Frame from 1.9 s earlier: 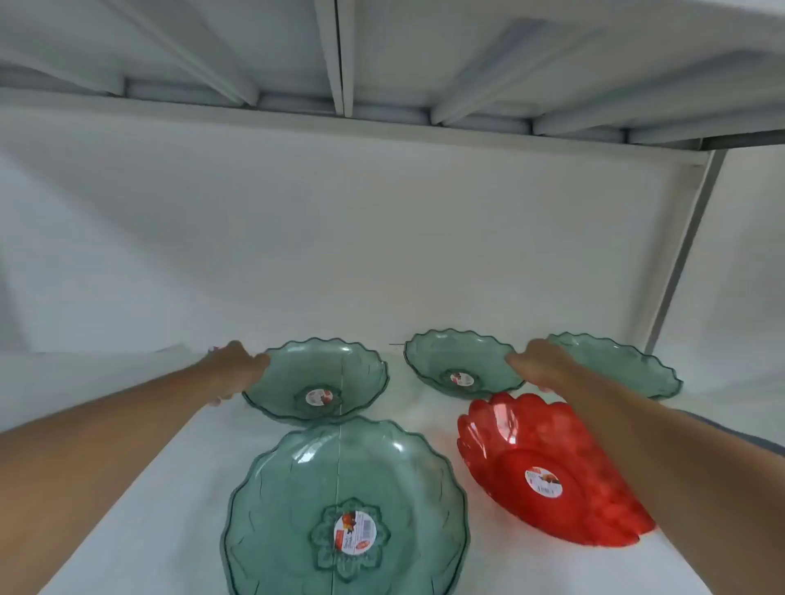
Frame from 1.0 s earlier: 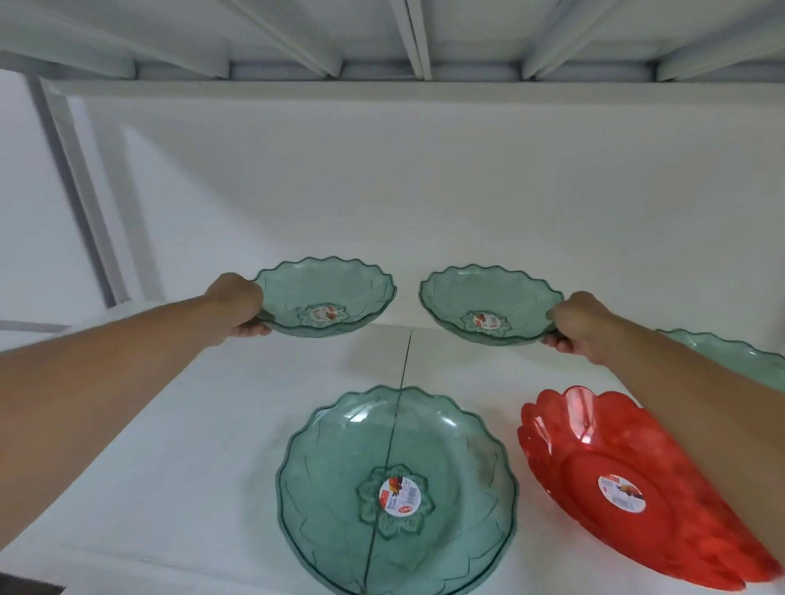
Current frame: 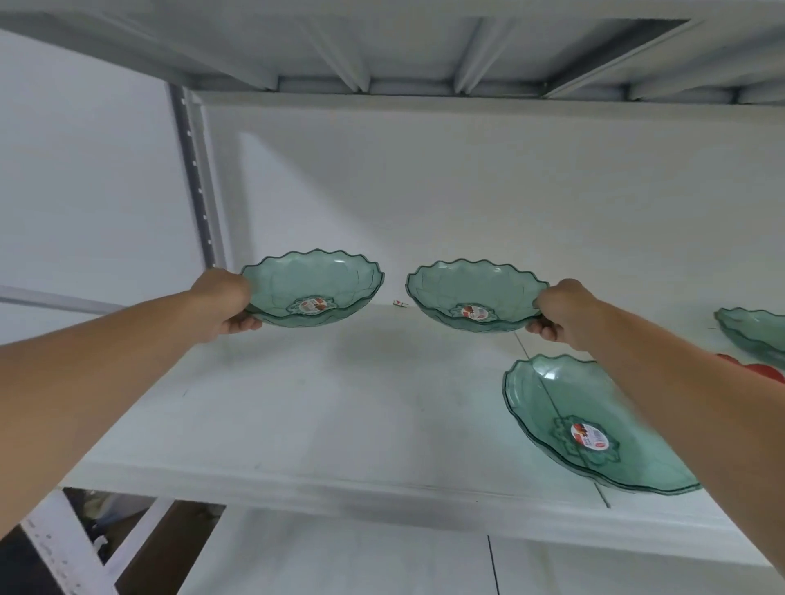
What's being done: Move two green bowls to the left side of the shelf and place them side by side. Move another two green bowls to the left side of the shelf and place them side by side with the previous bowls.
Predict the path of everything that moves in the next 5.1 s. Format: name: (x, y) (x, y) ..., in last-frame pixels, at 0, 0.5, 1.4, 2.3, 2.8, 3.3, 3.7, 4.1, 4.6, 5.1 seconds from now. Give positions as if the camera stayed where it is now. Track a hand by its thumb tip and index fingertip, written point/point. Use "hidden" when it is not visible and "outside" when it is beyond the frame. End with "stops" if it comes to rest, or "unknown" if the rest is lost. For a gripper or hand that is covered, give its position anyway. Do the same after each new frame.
green scalloped bowl: (313, 288) (277, 279) (297, 301) (289, 301) stops
green scalloped bowl: (477, 294) (426, 298) (416, 313) (410, 310) stops
green scalloped bowl: (591, 427) (591, 427) (591, 427) (591, 427) (591, 427) (591, 427) (591, 427) (578, 411) (656, 316) (745, 309)
left hand: (247, 295)/(257, 304) (222, 289)/(230, 295) (250, 289)/(244, 306) (322, 284)/(318, 269) (394, 333)/(368, 311) (506, 350)/(474, 327) (574, 363)/(528, 337) (524, 431)/(514, 432) (601, 325)/(602, 332) (705, 312)/(708, 322)
right hand: (545, 307)/(531, 314) (478, 310)/(463, 317) (450, 316)/(461, 318) (398, 311)/(415, 295) (502, 363)/(506, 334) (626, 392)/(625, 359) (749, 405)/(723, 373) (722, 403)/(690, 370) outside outside

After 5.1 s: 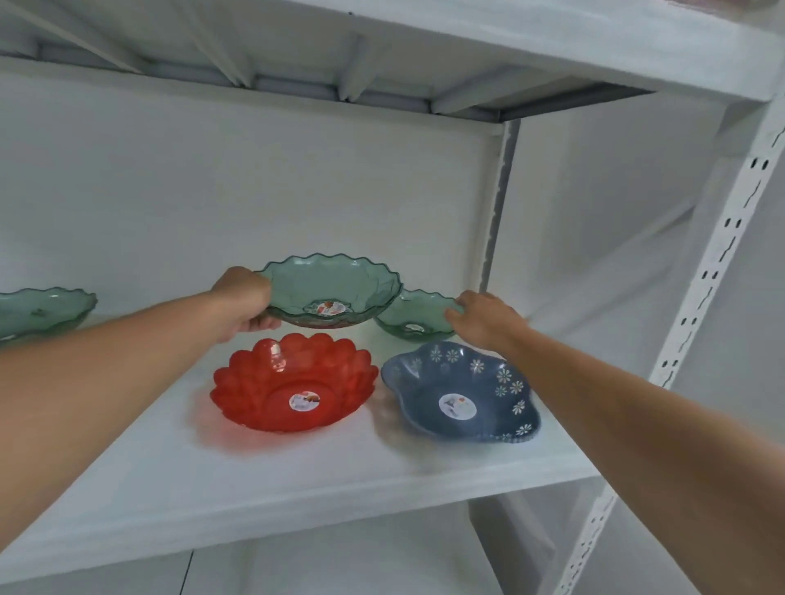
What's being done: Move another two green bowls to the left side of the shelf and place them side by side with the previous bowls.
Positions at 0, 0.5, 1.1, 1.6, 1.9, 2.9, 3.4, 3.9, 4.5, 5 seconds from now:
green scalloped bowl: (329, 290) (333, 286) (244, 278) (39, 300) outside outside outside outside outside outside
green scalloped bowl: (418, 315) (418, 317) (375, 294) (257, 304) (176, 324) (39, 315) (35, 306) (45, 318) (3, 312) (3, 312)
left hand: (262, 294)/(276, 304) (279, 290)/(290, 300) (176, 290)/(194, 297) outside outside outside outside outside outside outside
right hand: (451, 308)/(464, 301) (457, 322)/(460, 326) (428, 303)/(421, 309) (310, 315)/(307, 323) (225, 339)/(227, 340) (42, 335)/(56, 338) (43, 315)/(36, 317) (46, 324)/(61, 329) outside outside

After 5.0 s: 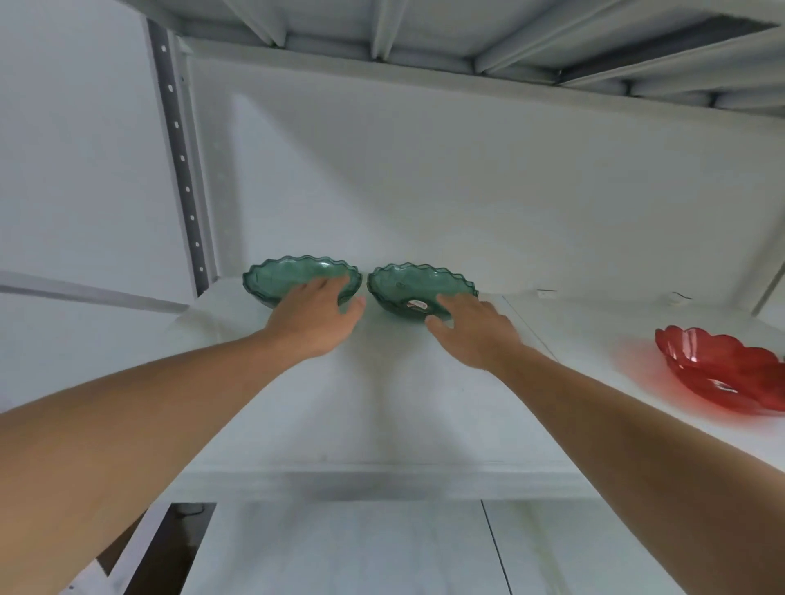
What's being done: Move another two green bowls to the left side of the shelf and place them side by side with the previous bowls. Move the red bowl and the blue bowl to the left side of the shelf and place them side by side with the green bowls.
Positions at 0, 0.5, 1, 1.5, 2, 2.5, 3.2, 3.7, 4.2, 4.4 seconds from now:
red scalloped bowl: (726, 369) (726, 369) (726, 369) (726, 369) (726, 369) (677, 365) (689, 344) (603, 378) (426, 387) (409, 384)
blue flower-patterned bowl: outside outside outside outside outside outside outside (707, 373) (588, 371) (571, 369)
left hand: (360, 297)/(343, 277) (461, 362)/(418, 329) (543, 378)/(490, 341) (730, 379)/(662, 347) outside/(729, 339) (672, 360)/(645, 362) (671, 360)/(659, 356) (555, 405)/(547, 397) (350, 413)/(348, 410) (331, 411)/(330, 409)
right hand: (432, 316)/(442, 295) (541, 386)/(531, 353) (615, 401)/(594, 362) outside outside outside outside outside (686, 392)/(676, 405) (662, 387)/(657, 400)

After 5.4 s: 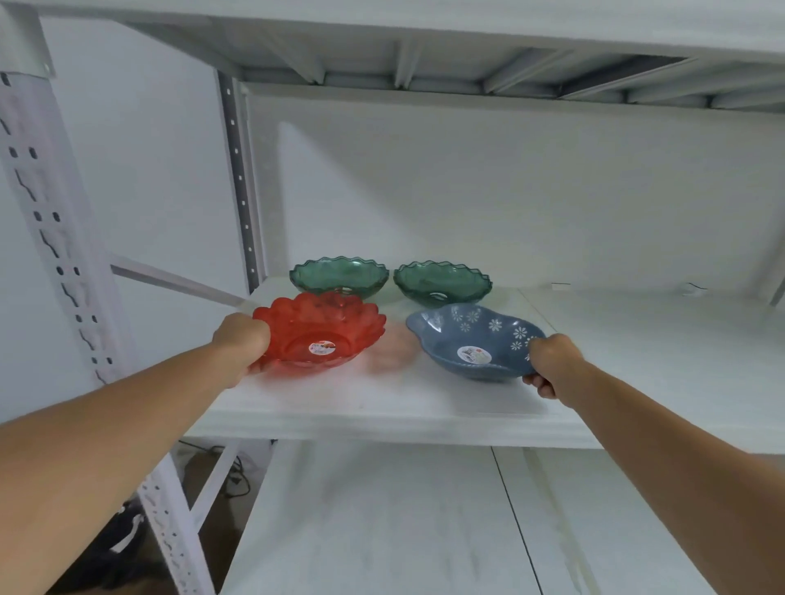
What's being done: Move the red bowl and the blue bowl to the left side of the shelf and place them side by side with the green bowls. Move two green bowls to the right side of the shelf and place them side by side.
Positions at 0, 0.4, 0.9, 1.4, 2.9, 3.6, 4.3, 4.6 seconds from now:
green scalloped bowl: (340, 281) (340, 281) (340, 281) (340, 281) (346, 285) (442, 267) (573, 284) (614, 290)
green scalloped bowl: (442, 287) (442, 287) (442, 287) (442, 287) (443, 296) (552, 287) (695, 304) (721, 307)
green scalloped bowl: (340, 275) (340, 275) (340, 275) (340, 275) (345, 280) (437, 261) (560, 279) (597, 285)
green scalloped bowl: (442, 281) (442, 281) (442, 281) (442, 281) (443, 289) (552, 279) (694, 296) (721, 300)
red scalloped bowl: (319, 331) (325, 338) (333, 340) stops
left hand: (261, 332)/(265, 333) (265, 342)/(278, 340) (307, 277)/(294, 265) (335, 271)/(325, 258) (300, 283)/(302, 291) (399, 260)/(404, 263) (529, 280)/(528, 284) (578, 286)/(564, 287)
right hand: (547, 358)/(534, 367) (536, 354)/(530, 365) (486, 311)/(497, 290) (465, 293)/(476, 277) (490, 295)/(483, 304) (614, 301)/(595, 302) outside/(773, 318) outside

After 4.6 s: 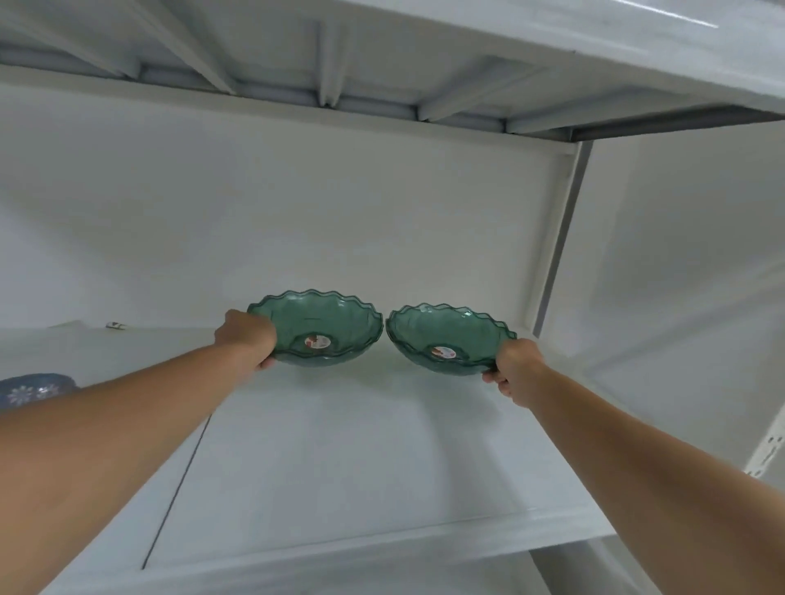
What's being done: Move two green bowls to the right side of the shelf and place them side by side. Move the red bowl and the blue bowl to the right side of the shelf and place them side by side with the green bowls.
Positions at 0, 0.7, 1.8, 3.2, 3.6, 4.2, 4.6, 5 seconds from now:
green scalloped bowl: (316, 332) (354, 342) stops
green scalloped bowl: (450, 345) (468, 345) (469, 338) stops
green scalloped bowl: (316, 324) (354, 334) stops
green scalloped bowl: (450, 336) (467, 338) (468, 331) stops
red scalloped bowl: outside outside outside outside outside outside outside (158, 412)
blue flower-patterned bowl: (34, 390) (34, 390) (34, 390) (34, 390) (34, 390) (24, 435) (171, 423) (405, 447)
left hand: (258, 331)/(254, 331) (315, 340)/(300, 343) (326, 380)/(306, 347) outside outside outside outside (47, 465)/(69, 462)
right hand: (517, 362)/(496, 360) (525, 346)/(516, 359) (413, 381)/(420, 352) outside/(22, 443) (15, 452)/(74, 467) (61, 484)/(56, 490) (246, 477)/(226, 490) (500, 489)/(474, 498)

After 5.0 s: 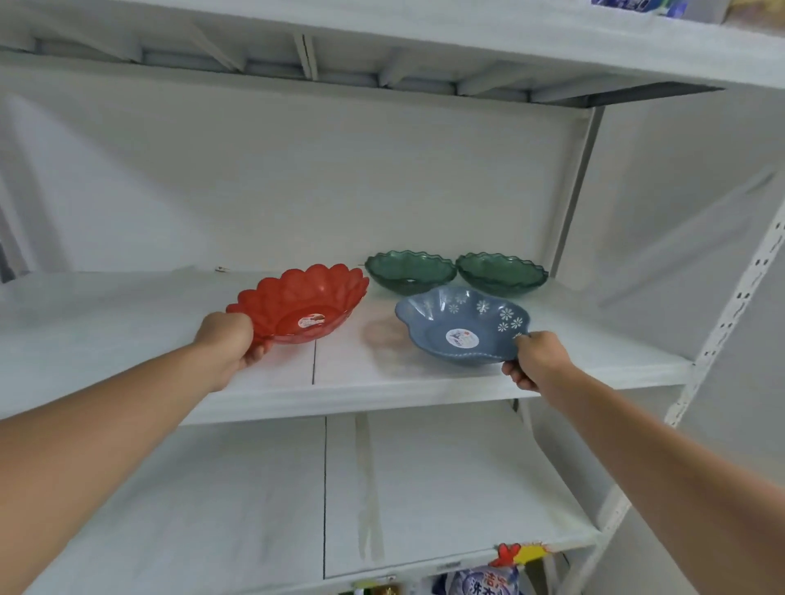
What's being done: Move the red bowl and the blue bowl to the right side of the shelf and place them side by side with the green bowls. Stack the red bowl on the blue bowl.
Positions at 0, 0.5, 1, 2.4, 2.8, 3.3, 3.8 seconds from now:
red scalloped bowl: (299, 305) (389, 303) (412, 320) (423, 319) (456, 290) (580, 287) (566, 310)
blue flower-patterned bowl: (462, 325) (541, 320) (570, 320) (610, 321) stops
left hand: (249, 328)/(260, 328) (343, 317)/(355, 321) (377, 335)/(384, 335) (402, 355)/(379, 326) (442, 316)/(414, 289) (564, 311)/(542, 286) (556, 337)/(547, 305)
right hand: (527, 347)/(509, 357) (605, 350)/(586, 357) (621, 339)/(609, 354) (468, 348)/(464, 310) (503, 317)/(503, 288) (633, 315)/(635, 281) (620, 338)/(616, 307)

